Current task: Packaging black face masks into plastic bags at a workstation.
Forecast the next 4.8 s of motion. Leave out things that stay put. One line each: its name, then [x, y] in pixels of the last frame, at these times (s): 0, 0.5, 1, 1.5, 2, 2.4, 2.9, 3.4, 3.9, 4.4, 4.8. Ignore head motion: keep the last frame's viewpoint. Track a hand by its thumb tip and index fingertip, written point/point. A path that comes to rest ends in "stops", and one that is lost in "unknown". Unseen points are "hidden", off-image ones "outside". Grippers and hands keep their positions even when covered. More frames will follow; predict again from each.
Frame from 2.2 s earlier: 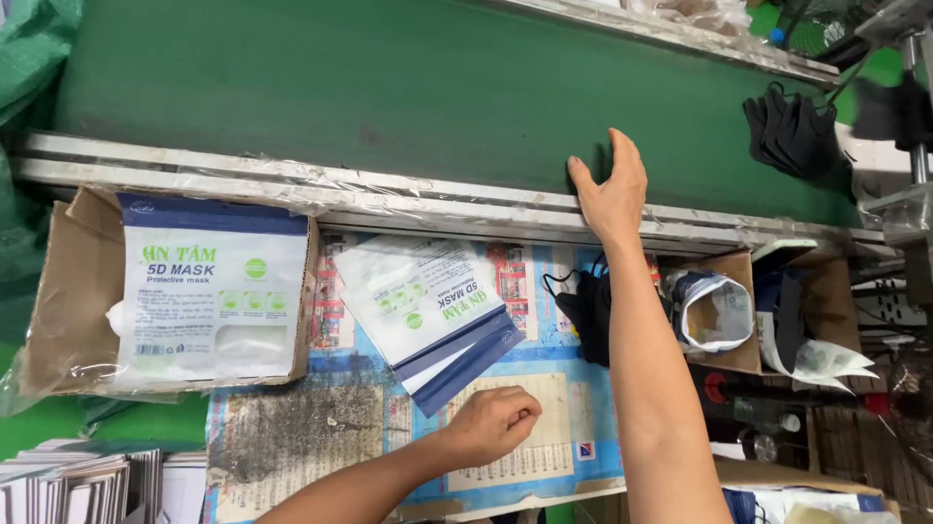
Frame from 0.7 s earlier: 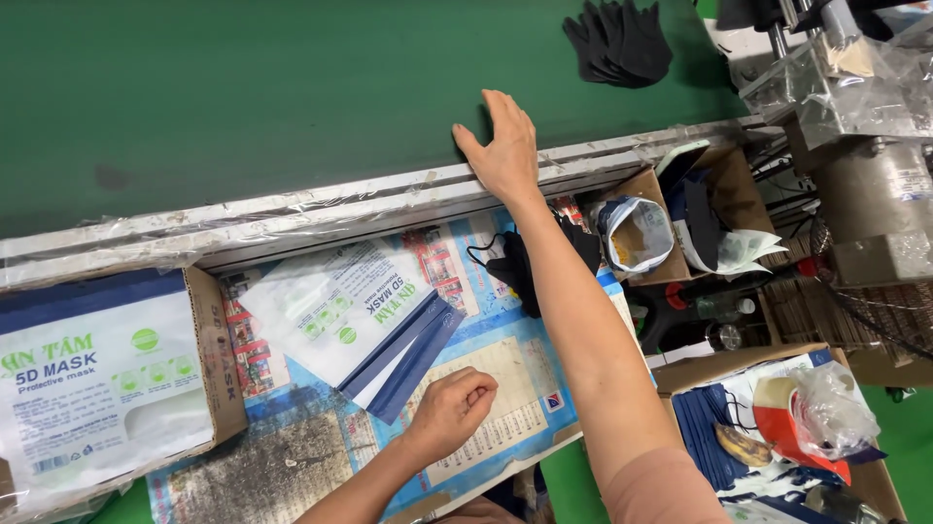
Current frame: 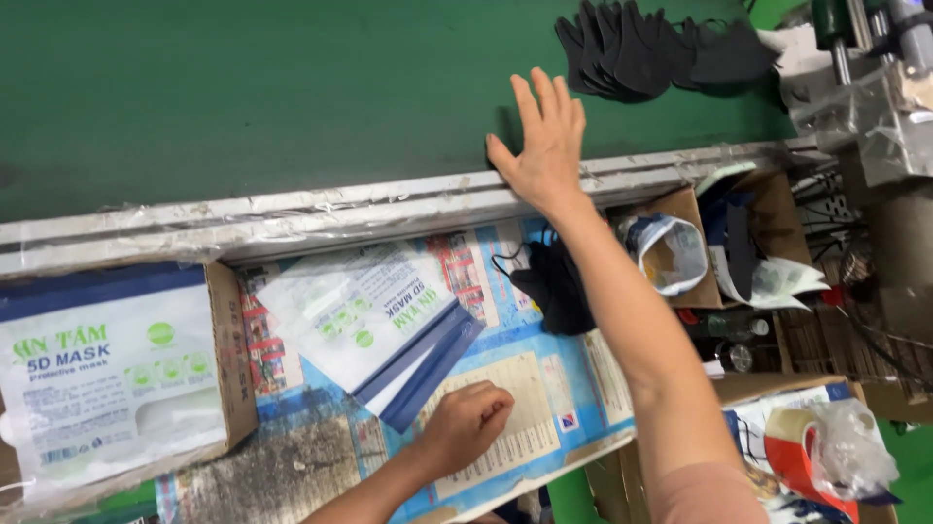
bunch of black face masks: [615, 52] [612, 25] [507, 330] [443, 453] outside outside [605, 454] [476, 474] outside [492, 419] [501, 409]
left hand: [507, 410]/[506, 409] [507, 410]/[505, 409] [476, 402]/[454, 327] [428, 455]/[416, 406] outside/[448, 514] outside/[445, 491] [406, 476]/[460, 504] [450, 518]/[446, 473] outside [386, 371]/[388, 365] [390, 370]/[388, 367]
right hand: [493, 142]/[520, 77] [596, 68]/[609, 38] [555, 351]/[550, 327] [447, 460]/[457, 419] outside/[492, 498] outside/[490, 488] [532, 494]/[525, 428] [475, 489]/[483, 444] [460, 508]/[446, 462] [476, 410]/[480, 397] [479, 407]/[483, 403]

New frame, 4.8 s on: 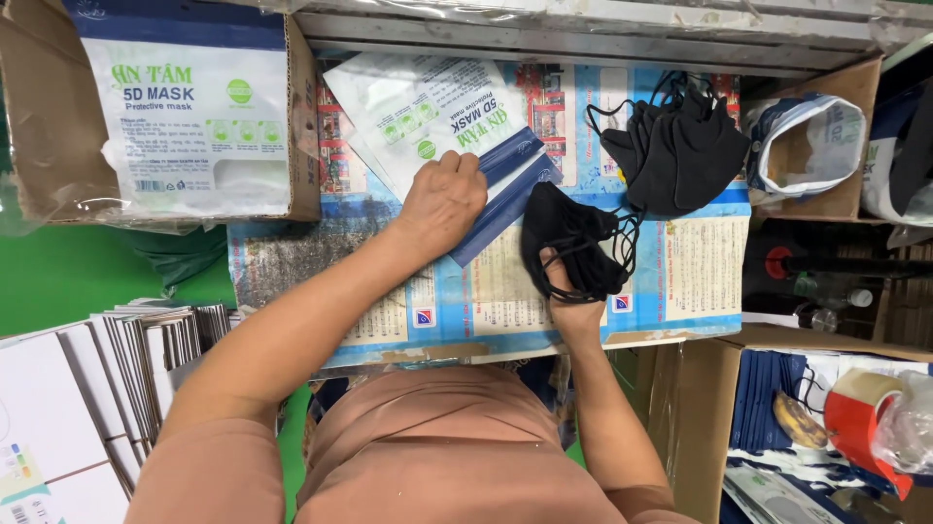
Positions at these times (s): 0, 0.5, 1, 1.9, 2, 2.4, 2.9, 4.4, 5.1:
bunch of black face masks: [573, 243] [567, 245] [572, 240] [586, 318] [570, 315] hidden hidden hidden hidden
white and blue plastic mask bag: [437, 124] [429, 111] [427, 106] [516, 161] [521, 211] [515, 284] [537, 316] [516, 235] hidden
left hand: [464, 196]/[462, 193] [453, 180]/[457, 175] [463, 168]/[463, 155] [541, 283]/[536, 242] [556, 298]/[559, 264] [588, 366]/[592, 329] [572, 297]/[559, 284] [515, 168]/[498, 131] [524, 291]/[527, 282]
right hand: [545, 252]/[549, 251] [546, 256]/[549, 249] [547, 253]/[556, 245] [551, 287]/[561, 268] [561, 287]/[566, 260] [536, 321]/[549, 297] [577, 320]/[604, 272] [673, 292]/[656, 292] [573, 210]/[586, 185]

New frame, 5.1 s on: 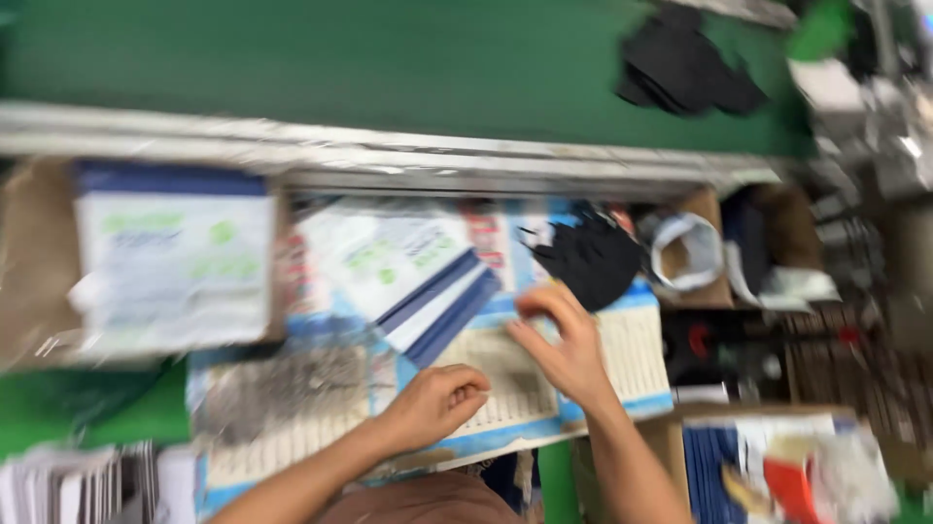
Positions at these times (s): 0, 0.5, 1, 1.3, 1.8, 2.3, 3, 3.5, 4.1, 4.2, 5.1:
bunch of black face masks: [674, 65] [674, 65] [647, 35] [617, 73] [498, 313] [501, 377] [613, 344] [515, 376] [493, 438] [483, 435] [499, 445]
single black face mask: hidden hidden hidden hidden hidden [467, 335] [445, 293] hidden hidden hidden hidden
left hand: [483, 399]/[484, 391] [482, 384]/[483, 377] [472, 381]/[472, 378] [479, 365]/[479, 337] [484, 329]/[480, 318] [472, 414]/[466, 361] [433, 291]/[439, 291] [489, 455]/[494, 404] [468, 442]/[472, 391] [462, 439]/[466, 399] [472, 440]/[487, 405]
right hand: [513, 325]/[520, 305] [546, 113]/[580, 41] [640, 81]/[645, 57] [635, 128]/[649, 85] [561, 348]/[537, 310] [498, 398]/[501, 383] [597, 359]/[611, 337] [503, 415]/[506, 389] [491, 440]/[507, 387] [485, 426]/[502, 383] [490, 425]/[494, 395]

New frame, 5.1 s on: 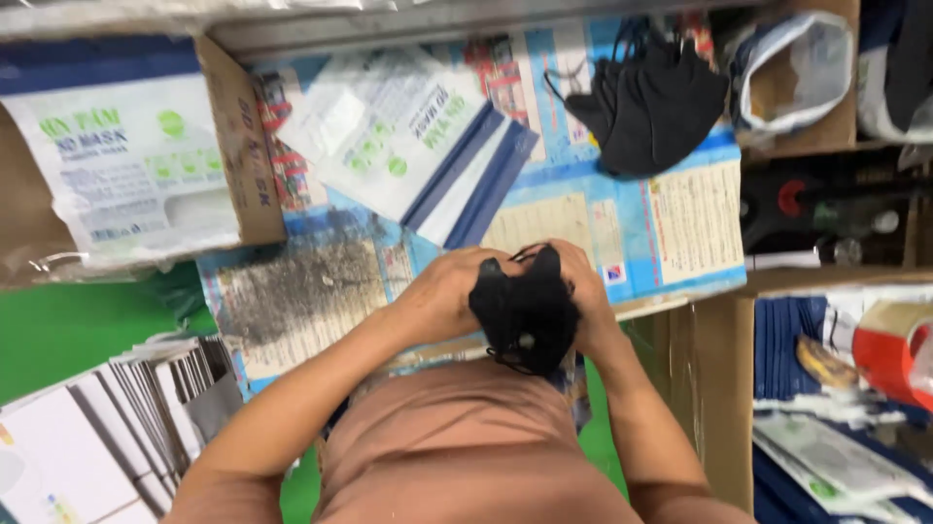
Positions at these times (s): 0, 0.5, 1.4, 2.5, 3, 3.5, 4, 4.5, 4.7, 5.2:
bunch of black face masks: [523, 311] [529, 347] [573, 181] [526, 176] [557, 218] hidden hidden hidden hidden hidden
white and blue plastic mask bag: [391, 134] [391, 134] [410, 116] [430, 98] [442, 117] [485, 243] [499, 306] [501, 294] [497, 287] [494, 299]
left hand: [501, 303]/[517, 266] [491, 320]/[535, 299] [425, 157]/[426, 148] [453, 178]/[455, 160] [497, 213]/[492, 202] [534, 305]/[551, 286] [543, 318]/[548, 258] [548, 289]/[538, 272] [547, 277]/[531, 269] [521, 241]/[517, 218]
right hand: [522, 287]/[526, 254] [530, 295]/[509, 244] [529, 200]/[527, 184] [497, 207]/[501, 182] [515, 240]/[520, 220] [533, 265]/[535, 233] [548, 305]/[539, 299] [546, 283]/[543, 267] [558, 283]/[559, 272] [623, 298]/[620, 288]

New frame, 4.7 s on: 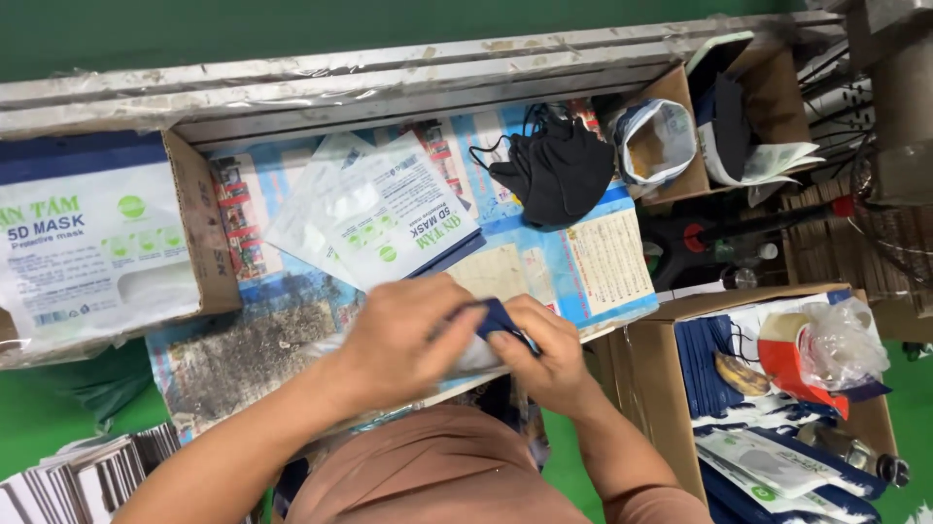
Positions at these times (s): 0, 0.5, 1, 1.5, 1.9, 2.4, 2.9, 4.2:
bunch of black face masks: hidden outside outside outside outside outside [411, 254] [424, 366]
white and blue plastic mask bag: [445, 342] [441, 357] outside hidden hidden hidden hidden hidden
left hand: [481, 321]/[468, 317] [458, 296]/[453, 279] outside [433, 307]/[432, 264] [413, 266]/[405, 223] [415, 263]/[400, 219] [418, 281]/[410, 254] [425, 373]/[434, 332]
right hand: [495, 332]/[495, 322] [552, 341]/[550, 333] [529, 287]/[520, 291] [490, 202]/[499, 165] [505, 13]/outside outside [465, 292]/[465, 252] [442, 361]/[435, 321]

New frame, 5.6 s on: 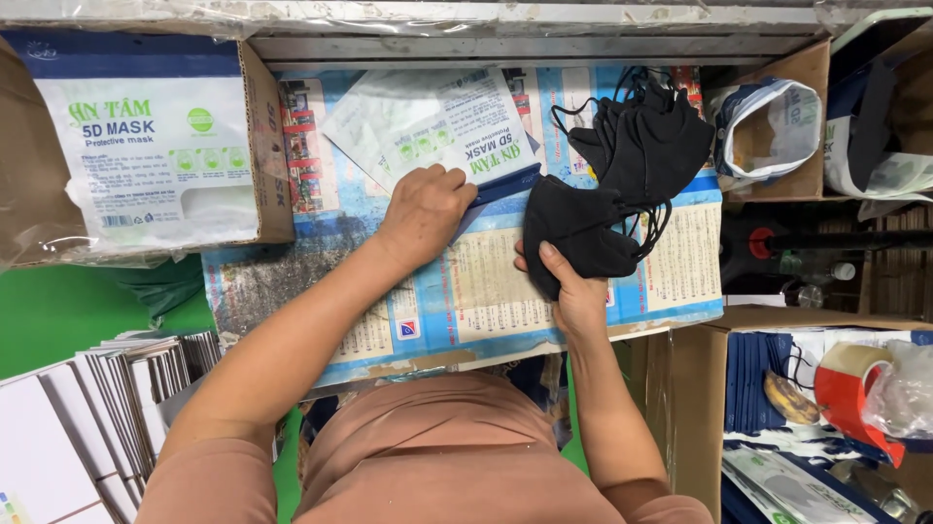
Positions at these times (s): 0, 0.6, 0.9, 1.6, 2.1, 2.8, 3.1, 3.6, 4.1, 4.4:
bunch of black face masks: [579, 233] [577, 234] [574, 237] [565, 236] [595, 266] hidden hidden hidden hidden hidden
white and blue plastic mask bag: [452, 138] [454, 135] [448, 131] [479, 152] [484, 153] [502, 303] [533, 362] [526, 354] [521, 350] [528, 323]
left hand: [461, 204]/[464, 202] [467, 205]/[466, 198] [461, 200]/[465, 190] [496, 227]/[492, 223] [528, 268]/[533, 251] [567, 380]/[580, 357] [556, 396]/[553, 351] [560, 366]/[543, 353] [562, 374]/[562, 348] [551, 318]/[538, 303]
right hand: [545, 246]/[544, 225] [540, 246]/[544, 224] [538, 250]/[542, 226] [524, 245]/[531, 216] [546, 262]/[549, 238] [538, 322]/[543, 291] [554, 373]/[562, 357] [575, 359]/[583, 344] [562, 344]/[563, 331] [573, 346]/[577, 329]

